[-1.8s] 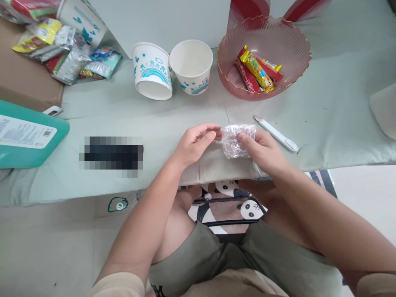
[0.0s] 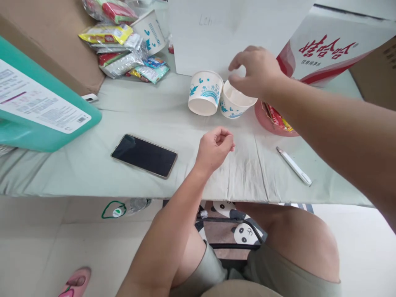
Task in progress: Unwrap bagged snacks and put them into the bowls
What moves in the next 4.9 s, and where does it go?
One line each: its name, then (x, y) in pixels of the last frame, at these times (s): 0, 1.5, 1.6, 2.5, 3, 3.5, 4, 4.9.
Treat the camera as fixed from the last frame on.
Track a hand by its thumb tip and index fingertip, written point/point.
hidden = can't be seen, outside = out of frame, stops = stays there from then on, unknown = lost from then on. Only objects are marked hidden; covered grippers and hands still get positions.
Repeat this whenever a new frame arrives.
clear plastic snack wrapping: (116, 40) (116, 40) (116, 40) (111, 44) (167, 108) (190, 123) (244, 157) (268, 160)
yellow Nabati wafer packet: (106, 34) (106, 34) (106, 34) (108, 40) (166, 105) (181, 121) (231, 146) (261, 144)
pair of white snack packets: hidden hidden hidden hidden hidden hidden (251, 156) (275, 163)
left hand: (232, 138)/(232, 140) (236, 125)/(232, 134) (222, 117)/(224, 131) (161, 124)/(167, 129) (159, 114)/(157, 116) (175, 110)/(177, 107) (230, 121)/(252, 137) (268, 132)/(275, 144)

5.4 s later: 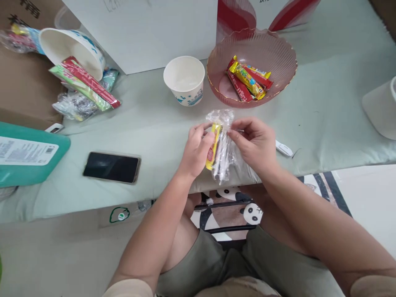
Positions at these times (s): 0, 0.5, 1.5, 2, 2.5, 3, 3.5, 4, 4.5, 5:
clear plastic snack wrapping: (220, 145) (213, 155) (208, 151) (210, 149) (215, 150) (218, 149) (219, 147) (217, 150) (212, 140) (228, 151)
yellow Nabati wafer packet: (213, 147) (201, 136) (198, 135) (200, 142) (202, 141) (201, 136) (204, 133) (203, 134) (194, 132) (212, 138)
pair of white snack packets: (222, 153) (217, 165) (215, 156) (215, 149) (220, 151) (218, 147) (220, 147) (219, 150) (216, 141) (230, 152)
white utility knife: (280, 146) (280, 146) (280, 146) (280, 146) (280, 146) (269, 133) (235, 164) (235, 181) (252, 187) (284, 134)
left hand: (213, 132)/(213, 126) (216, 144)/(217, 132) (206, 138)/(209, 132) (217, 163)/(213, 133) (216, 159)/(216, 140) (215, 152)/(215, 139) (218, 150)/(214, 137) (217, 145)/(215, 138) (205, 136)/(204, 127) (222, 151)/(219, 132)
right hand: (228, 132)/(228, 129) (217, 145)/(221, 131) (219, 193)/(212, 175) (219, 165)/(219, 167) (231, 152)/(229, 147) (266, 141)/(268, 142) (227, 156)/(227, 164) (225, 173)/(226, 180) (242, 186)/(244, 190) (269, 138)/(271, 124)

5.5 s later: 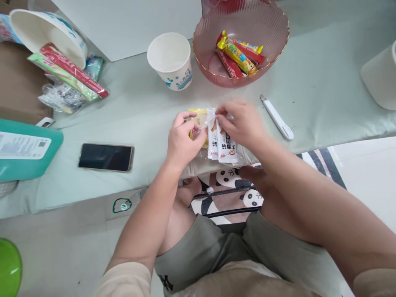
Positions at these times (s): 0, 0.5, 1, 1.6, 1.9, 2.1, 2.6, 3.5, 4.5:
clear plastic snack wrapping: (214, 134) (206, 128) (198, 128) (209, 127) (205, 134) (191, 135) (200, 135) (202, 145) (197, 129)
yellow Nabati wafer packet: (198, 124) (204, 122) (204, 122) (204, 122) (204, 122) (197, 128) (243, 11) (240, 59) (240, 59)
pair of white snack packets: (222, 142) (219, 137) (216, 144) (261, 5) (216, 45) stops
left hand: (202, 132)/(198, 135) (169, 115)/(154, 108) (172, 117)/(156, 106) (168, 113)/(157, 106) (161, 119)/(149, 105) (159, 119)/(146, 106) (157, 113)/(146, 104) (159, 105)/(152, 109) (142, 94)/(148, 110)
right hand: (219, 116)/(215, 117) (241, 106)/(232, 95) (225, 141)/(210, 132) (254, 33)/(252, 19) (212, 89)/(202, 81) (208, 133)/(187, 119) (234, 67)/outside (234, 104)/(233, 120) (234, 101)/(235, 109)

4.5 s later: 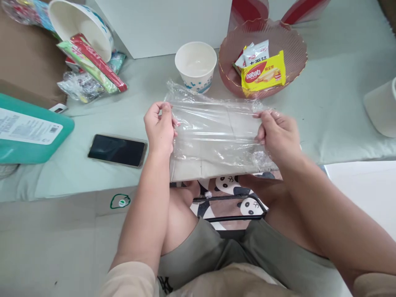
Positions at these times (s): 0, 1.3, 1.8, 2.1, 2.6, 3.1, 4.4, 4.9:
clear plastic snack wrapping: (217, 132) (218, 126) (228, 121) (223, 122) (224, 126) (222, 121) (198, 143) (261, 116)
left hand: (171, 94)/(171, 108) (172, 98)/(166, 104) (188, 119)/(183, 117) (182, 115)/(178, 113) (183, 114)/(176, 118) (183, 119)/(176, 114) (180, 103)/(177, 104) (218, 142)/(215, 146)
right hand: (256, 111)/(254, 118) (249, 128)/(260, 128) (265, 115)/(268, 110) (259, 115)/(266, 117) (271, 111)/(271, 123) (254, 126)/(264, 124) (205, 190)/(206, 198) (297, 99)/(269, 89)

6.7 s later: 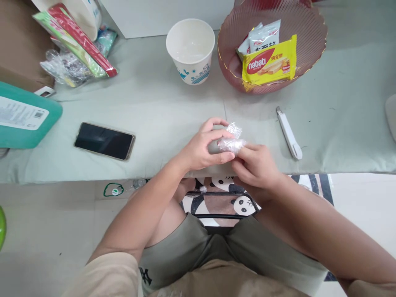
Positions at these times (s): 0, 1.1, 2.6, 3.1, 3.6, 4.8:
clear plastic snack wrapping: (231, 139) (211, 132) hidden hidden hidden hidden
wrapped bundle of red and green snack sticks: (77, 40) (77, 40) (77, 40) (77, 40) hidden (229, 128)
left hand: (236, 158)/(234, 143) (212, 126)/(211, 120) (150, 100)/(154, 103) (76, 108)/(85, 118) (73, 110)/(77, 121) (228, 121)/(228, 109)
right hand: (234, 158)/(233, 164) (225, 138)/(216, 141) (191, 61)/(184, 61) (98, 60)/(101, 55) unknown

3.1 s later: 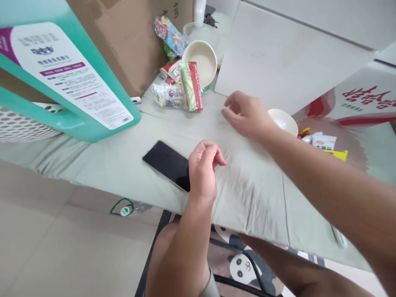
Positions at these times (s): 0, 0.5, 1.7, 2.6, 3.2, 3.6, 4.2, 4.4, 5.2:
white utility knife: (338, 236) (338, 236) (338, 236) (333, 210) (337, 223) (333, 226) (322, 234) (316, 235) (306, 213)
wrapped bundle of red and green snack sticks: (191, 86) hidden (314, 200) (288, 192) (292, 195) (294, 195) (290, 192) (285, 183) (273, 171)
left hand: (219, 147)/(219, 156) (203, 142)/(204, 152) (309, 193)/(308, 182) (288, 205)/(291, 190) (293, 208)/(292, 194) (293, 205)/(293, 195) (291, 200)/(291, 192) (285, 193)/(287, 185) (286, 176)/(265, 163)

